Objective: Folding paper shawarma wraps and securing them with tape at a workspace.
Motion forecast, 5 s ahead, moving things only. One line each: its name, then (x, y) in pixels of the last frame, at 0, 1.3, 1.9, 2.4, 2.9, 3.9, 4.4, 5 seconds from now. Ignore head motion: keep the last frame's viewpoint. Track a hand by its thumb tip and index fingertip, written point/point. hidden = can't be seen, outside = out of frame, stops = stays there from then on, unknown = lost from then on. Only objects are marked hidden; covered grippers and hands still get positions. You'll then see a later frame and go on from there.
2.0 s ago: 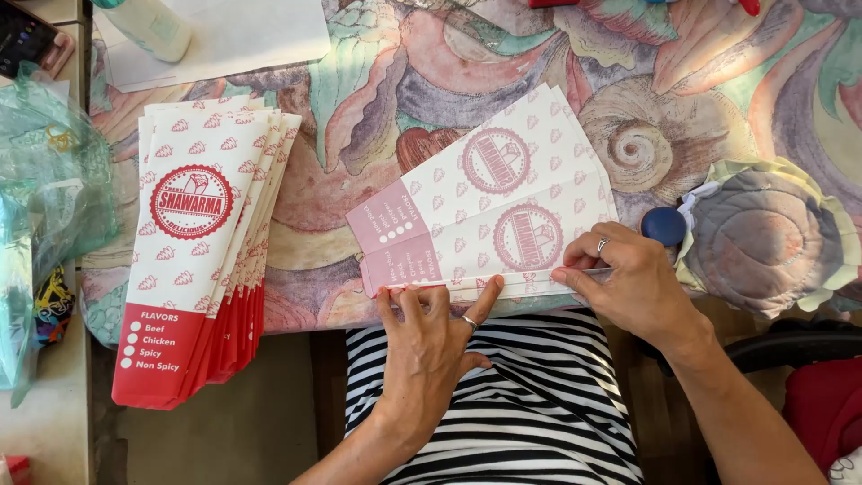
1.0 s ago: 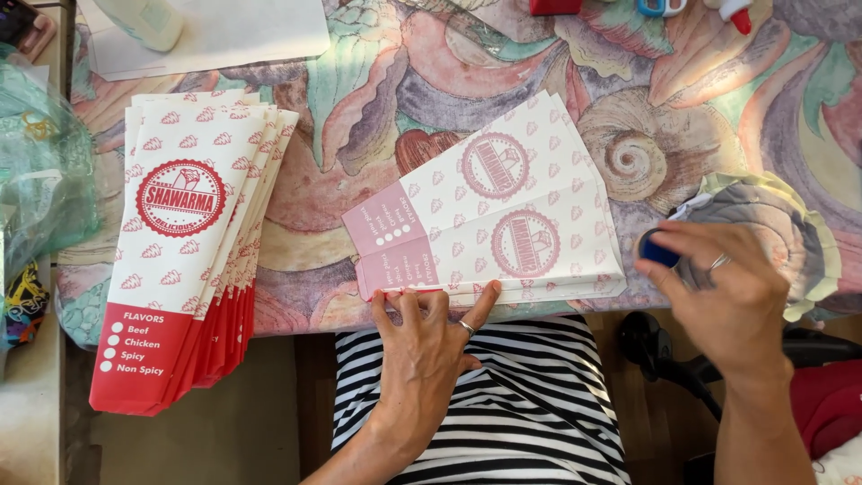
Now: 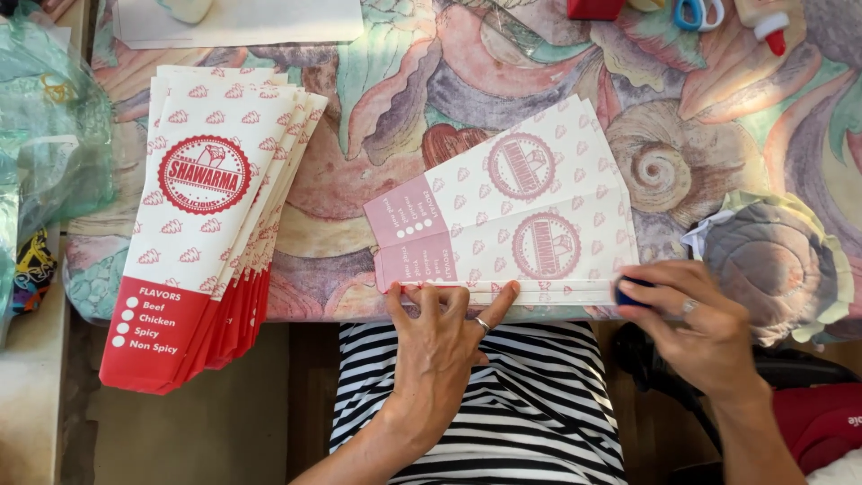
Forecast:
round blue cap: (630, 291) (444, 292) (352, 283) (348, 275) (327, 273) stops
red and white shawarma paper wrapper: (509, 213) (508, 217) (506, 218) (501, 219) (500, 221) (502, 218) (497, 186) (496, 191)
left hand: (486, 362)/(518, 282) (476, 325)/(454, 283) (365, 291)/(348, 274) (358, 286)/(343, 265) (474, 332)/(470, 310) (471, 327)/(471, 305) (473, 326)/(468, 302) (481, 289)/(455, 253)
right hand: (620, 306)/(624, 288) (493, 307)/(491, 283) (491, 302)/(489, 292) (490, 307)/(488, 290) (507, 281)/(487, 288) (494, 296)/(485, 296) (488, 261)/(486, 255) (494, 181)/(498, 180)

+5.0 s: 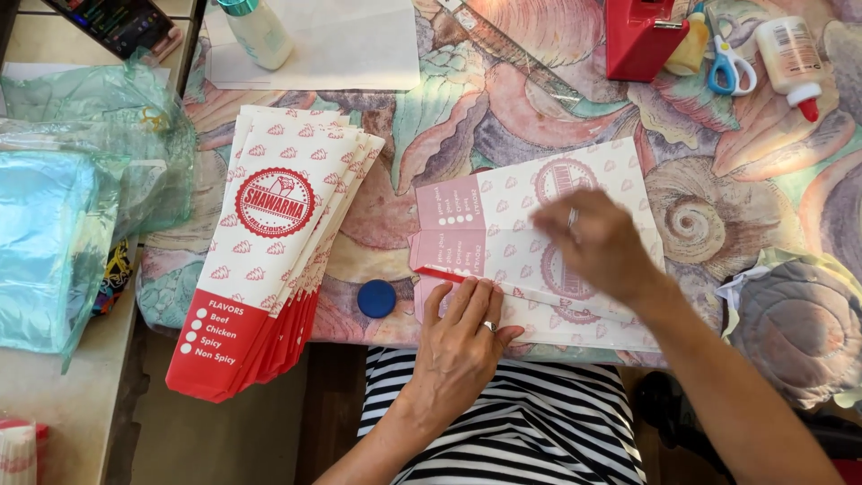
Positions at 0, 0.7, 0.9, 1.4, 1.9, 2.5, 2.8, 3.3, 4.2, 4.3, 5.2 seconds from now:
round blue cap: (376, 299) (376, 299) (376, 299) (376, 299) (376, 299) (376, 299) (376, 299) (376, 299) (376, 299) (376, 299) (505, 249)
red and white shawarma paper wrapper: (539, 232) (538, 236) (537, 238) (543, 265) (545, 266) (549, 267) (550, 267) (547, 269) (546, 266) (545, 268) (539, 271)
left hand: (520, 323)/(496, 287) (533, 322)/(495, 292) (529, 320)/(494, 291) (518, 318)/(498, 284) (461, 284)/(465, 279) (453, 281)/(466, 278) (455, 273)/(465, 280) (457, 283)/(469, 280) (544, 341)/(524, 284) (552, 352)/(546, 283) (537, 364)/(551, 291)
right hand: (535, 222)/(539, 220) (523, 164)/(524, 163) (534, 165)/(537, 165) (527, 295)/(524, 290) (525, 290)/(526, 292) (617, 317)/(613, 308) (614, 314)/(614, 308) (627, 321)/(610, 312) (645, 328)/(588, 309) (635, 329)/(588, 310) (516, 252)/(495, 249)

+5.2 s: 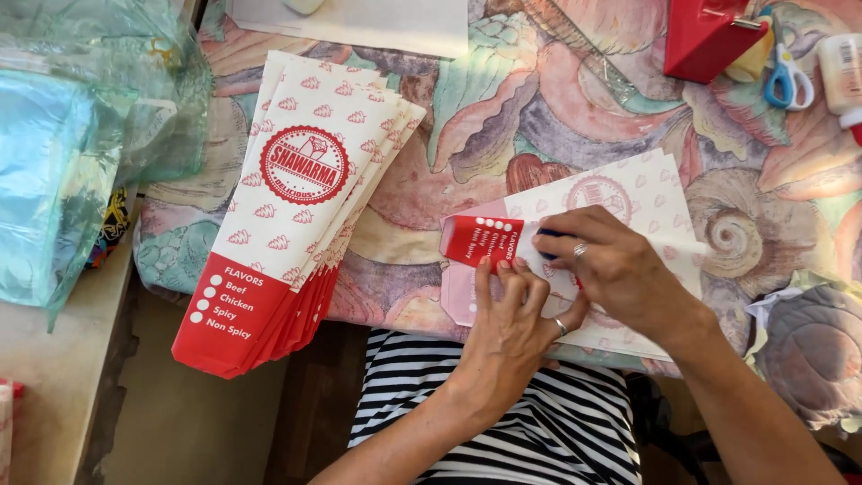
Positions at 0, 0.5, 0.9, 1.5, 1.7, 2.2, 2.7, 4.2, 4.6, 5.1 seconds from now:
round blue cap: (548, 244) (488, 221) (651, 238) (717, 248) (737, 250) (692, 316) (746, 335) (783, 332) stops
red and white shawarma paper wrapper: (572, 269) (603, 262) (578, 267) (580, 270) (584, 267) (589, 266) (580, 262) (293, 213) stops
red and white shawarma paper wrapper: (599, 198) (599, 198) (599, 198) (599, 198) (599, 198) (599, 198) (599, 198) (587, 260) stops
left hand: (556, 364)/(586, 291) (557, 362)/(588, 293) (561, 369)/(591, 294) (558, 371)/(591, 295) (556, 372)/(589, 293) (601, 369)/(593, 291) (547, 286)/(595, 285) (508, 335)/(510, 313) (517, 321)/(518, 324) (513, 320)/(520, 321)
right hand: (562, 249)/(540, 243) (487, 236)/(475, 221) (646, 260)/(639, 235) (705, 266)/(710, 240) (712, 267)/(722, 239) (668, 332)/(675, 306) (721, 331)/(744, 312) (634, 348)/(642, 329) (643, 343)/(642, 328) (559, 329)/(561, 324)

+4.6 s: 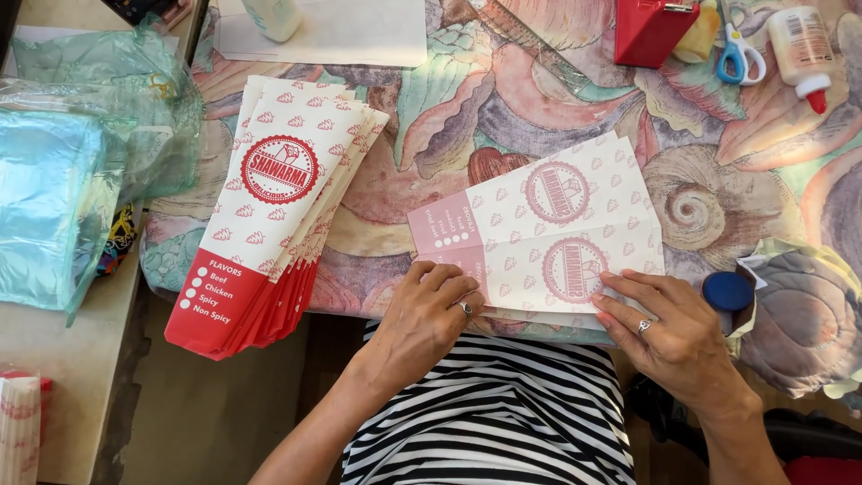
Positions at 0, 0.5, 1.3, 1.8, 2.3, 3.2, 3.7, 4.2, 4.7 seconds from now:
right hand: (600, 314)/(597, 299) (518, 305)/(517, 299) (518, 309)/(518, 305) (522, 306)/(519, 306) (523, 305)/(521, 303) (521, 307)/(521, 303) (520, 307)/(520, 303) (518, 307)/(519, 303) (509, 309)/(509, 299)

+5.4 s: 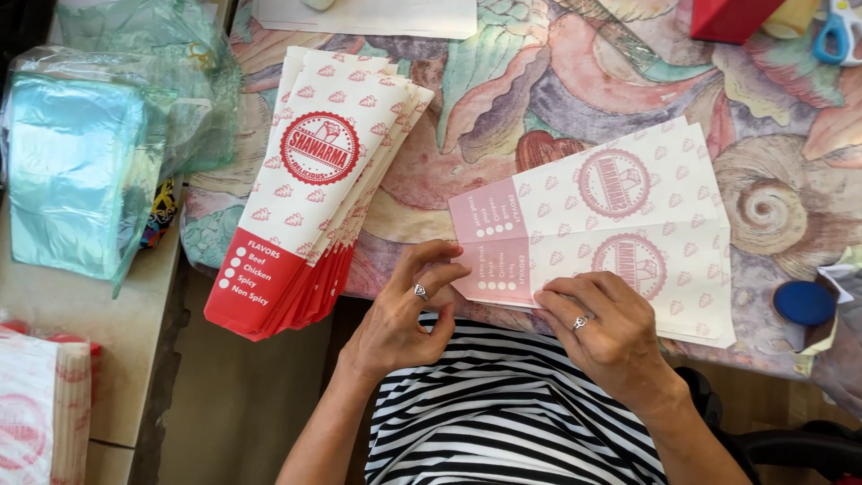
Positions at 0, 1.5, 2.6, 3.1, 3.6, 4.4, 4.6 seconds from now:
left hand: (444, 299)/(466, 272) (470, 301)/(461, 236) (473, 305)/(464, 231) (475, 301)/(469, 244) (475, 299)/(466, 232) (482, 305)/(466, 223) (484, 315)/(467, 226)

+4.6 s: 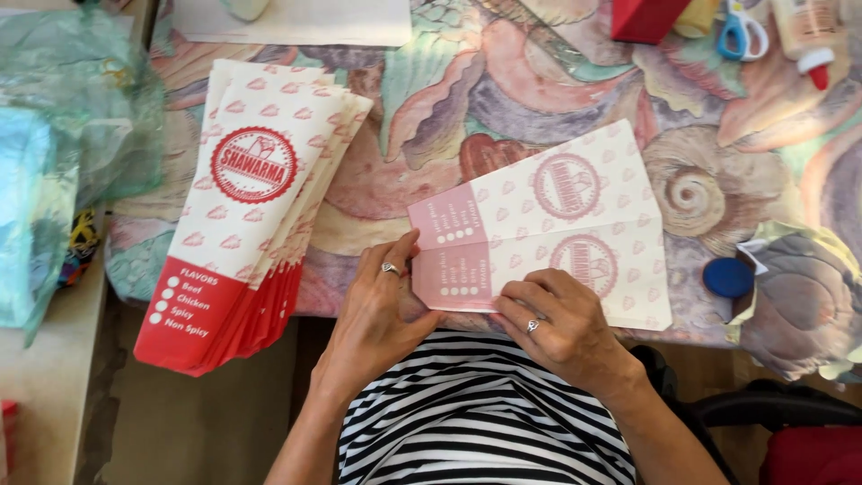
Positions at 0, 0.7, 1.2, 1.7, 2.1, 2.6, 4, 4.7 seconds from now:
left hand: (440, 320)/(415, 233) (444, 316)/(416, 237) (443, 308)/(415, 232) (447, 309)/(431, 253) (460, 310)/(457, 294) (453, 296)/(452, 296) (436, 298)/(434, 298) (445, 288)/(432, 296)
right hand: (495, 306)/(497, 304) (497, 309)/(498, 306) (496, 311)/(501, 302) (498, 308)/(505, 302) (499, 304)/(507, 301) (499, 304)/(500, 300) (499, 307)/(501, 296) (502, 289)/(499, 288)

